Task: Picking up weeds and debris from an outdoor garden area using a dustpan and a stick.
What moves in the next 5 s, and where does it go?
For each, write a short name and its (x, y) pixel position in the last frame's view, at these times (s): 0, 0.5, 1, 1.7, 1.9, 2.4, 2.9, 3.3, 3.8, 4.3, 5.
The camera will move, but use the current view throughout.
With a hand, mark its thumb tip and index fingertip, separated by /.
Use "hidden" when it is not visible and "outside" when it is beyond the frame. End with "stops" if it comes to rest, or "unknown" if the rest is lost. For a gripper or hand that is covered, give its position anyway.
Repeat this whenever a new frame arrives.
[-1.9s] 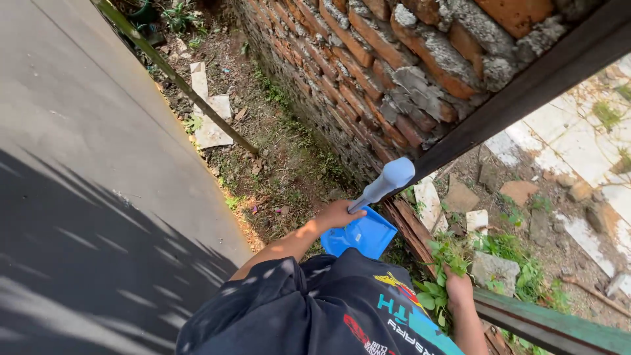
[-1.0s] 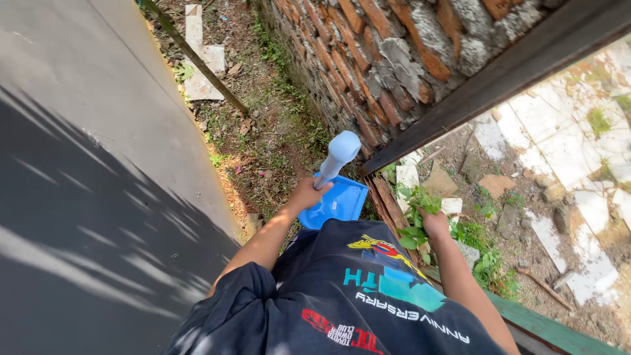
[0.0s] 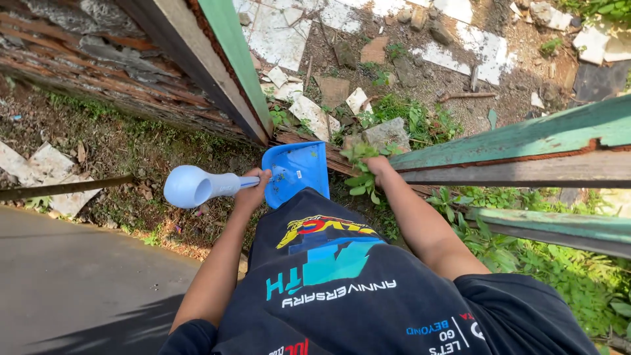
blue long-handled dustpan: (294, 175) (316, 173) (324, 179) (354, 227) (366, 240) (396, 264) (390, 261) (378, 249) (349, 251) (337, 254) (365, 268)
bunch of broad-leafed weeds: (365, 167) (401, 115) hidden hidden hidden hidden hidden hidden hidden hidden hidden
left hand: (269, 171)/(267, 183) (292, 165)/(286, 175) (311, 165)/(295, 167) (345, 215)/(342, 209) (352, 226)/(359, 221) (387, 254)/(385, 248) (392, 249)/(389, 245) (380, 234)/(379, 231) (365, 232)/(364, 230) (343, 223)/(346, 226) (373, 244)/(380, 247)
right hand: (360, 157)/(359, 158) (392, 139)/(408, 126) (372, 189)/(375, 182) (366, 278)/(370, 273) (373, 282)/(376, 278) (387, 304)/(389, 298) (368, 311)/(373, 307) (337, 311)/(341, 308) (262, 311)/(267, 310) (233, 296)/(238, 294) (286, 288)/(288, 287)

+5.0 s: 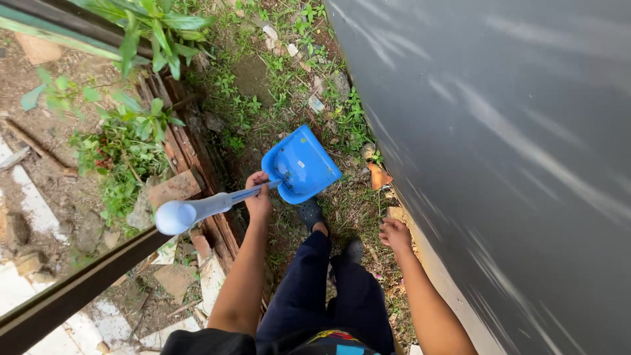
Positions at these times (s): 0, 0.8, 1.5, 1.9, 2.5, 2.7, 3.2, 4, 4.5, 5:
blue long-handled dustpan: (300, 166) (300, 122) (301, 124) stops
small bunch of thin leafy weeds: (353, 118) (353, 118) (353, 118) (353, 118) (353, 118) (353, 118) (357, 114) (358, 104) (352, 113) (343, 124)
left hand: (266, 181)/(262, 170) (274, 163)/(263, 156) (272, 181)/(271, 181) (266, 174)/(265, 176) (267, 169)/(265, 171) stops
right hand: (385, 222)/(382, 216) (366, 153)/(365, 150) (349, 153)/(348, 151) (355, 151)/(355, 149) (357, 136)/(365, 136) (347, 135)/(346, 132) (361, 118)/(362, 116) (358, 107)/(360, 106) (338, 122)/(346, 114) (340, 133)/(339, 132)

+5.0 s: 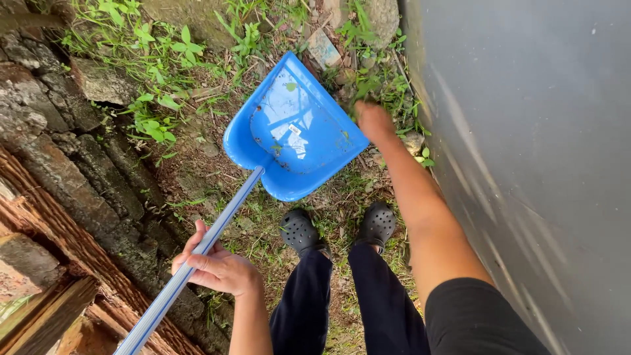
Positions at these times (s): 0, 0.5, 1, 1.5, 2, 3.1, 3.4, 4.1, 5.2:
blue long-handled dustpan: (291, 130) (293, 132) (288, 132) (279, 185) outside outside outside outside outside
small bunch of thin leafy weeds: (370, 95) (405, 101) (371, 158) (485, 316) hidden hidden hidden hidden hidden
left hand: (184, 257)/(186, 250) (186, 259)/(190, 252) (182, 258)/(185, 253) (178, 278)/(185, 270) outside outside outside outside outside
right hand: (362, 114)/(361, 111) (399, 116)/(400, 119) (371, 161)/(374, 157) (448, 257)/(441, 261) outside outside outside outside outside

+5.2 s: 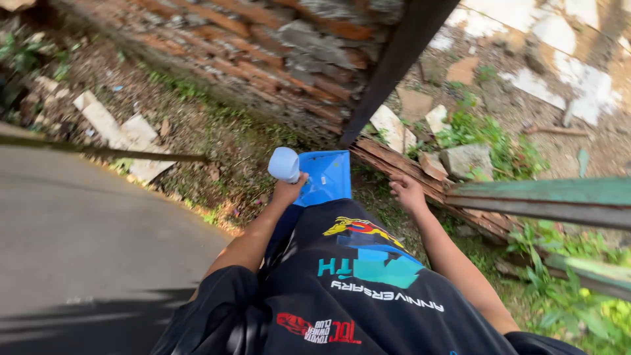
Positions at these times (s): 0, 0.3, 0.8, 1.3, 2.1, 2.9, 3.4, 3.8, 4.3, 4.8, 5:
blue long-handled dustpan: (320, 177) (300, 181) (227, 182) (183, 165) (163, 141) (162, 126) (141, 99) (125, 104) (114, 106) (129, 119) (130, 120)
left hand: (307, 175)/(303, 176) (276, 179)/(271, 186) (206, 181)/(206, 191) (178, 174)/(180, 182) (169, 144)/(166, 145) (175, 143)/(171, 143) (156, 118)/(154, 117) (146, 117)/(146, 118) (133, 128)/(130, 126) (141, 137)/(140, 138) (139, 140)/(136, 141)
right hand: (392, 183)/(390, 178) (357, 173)/(354, 167) (311, 162)/(308, 157) (268, 143)/(265, 139) (193, 91)/(192, 90) (199, 100)/(198, 100) (199, 89)/(199, 89) (175, 79)/(176, 78) (177, 76)/(181, 79) (185, 80)/(188, 79) (192, 93)/(194, 93)

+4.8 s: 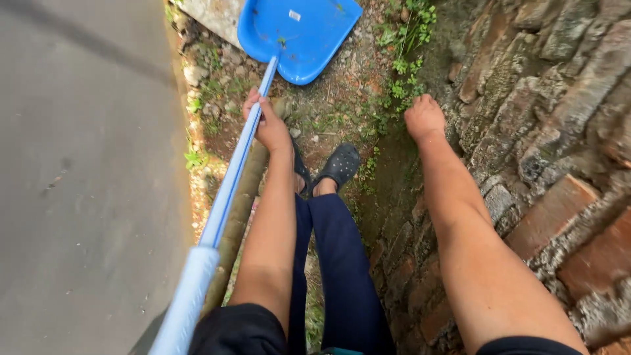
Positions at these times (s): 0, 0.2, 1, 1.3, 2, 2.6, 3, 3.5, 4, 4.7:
blue long-handled dustpan: (292, 35) (291, 36) (287, 26) (287, 26) (288, 29) (288, 34) (288, 36) (288, 23) (288, 19) (276, 21)
small clump of green weed sprigs: (402, 94) (402, 94) (385, 124) (409, 94) (416, 81) (404, 77) (395, 117) (404, 71) (412, 50) (350, 88)
left hand: (261, 100)/(256, 97) (251, 95)/(246, 92) (238, 94)/(236, 90) (236, 93)/(233, 89) (237, 93)/(236, 90) (235, 93)/(234, 90) (236, 94)/(235, 92) (235, 90)/(235, 89) (236, 92)/(235, 89) (227, 97)/(223, 91)
right hand: (413, 117)/(415, 116) (387, 134)/(388, 130) (374, 135)/(374, 135) (405, 109)/(406, 107) (408, 94)/(412, 93) (406, 88)/(409, 87) (401, 126)/(397, 122) (399, 81)/(404, 79) (406, 69)/(409, 66) (340, 95)/(334, 84)

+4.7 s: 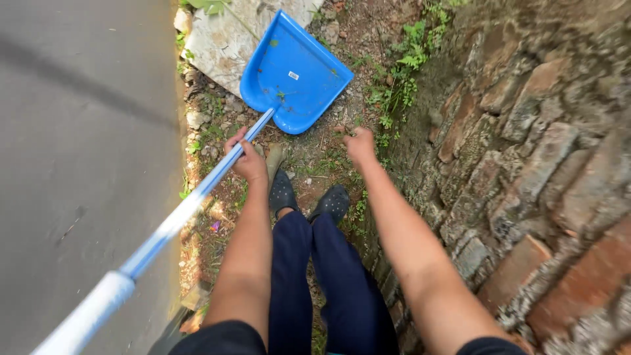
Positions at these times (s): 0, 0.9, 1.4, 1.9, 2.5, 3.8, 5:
blue long-handled dustpan: (292, 77) outside outside outside outside outside outside
small clump of green weed sprigs: (347, 131) outside outside outside outside outside outside
small green weed tuft: hidden (423, 29) (420, 29) (385, 70) (368, 53) (339, 96) (427, 84)
left hand: (242, 138)/(239, 133) (259, 42)/(262, 36) (240, 40)/(241, 34) (237, 40)/(238, 34) (233, 46)/(233, 41) (238, 47)/(238, 41) (230, 14)/outside
right hand: (342, 139)/(337, 129) (421, 64)/(422, 63) (402, 55)/(406, 56) (398, 67)/(400, 70) (362, 56)/(368, 50) (345, 99)/(339, 95) (414, 91)/(407, 102)

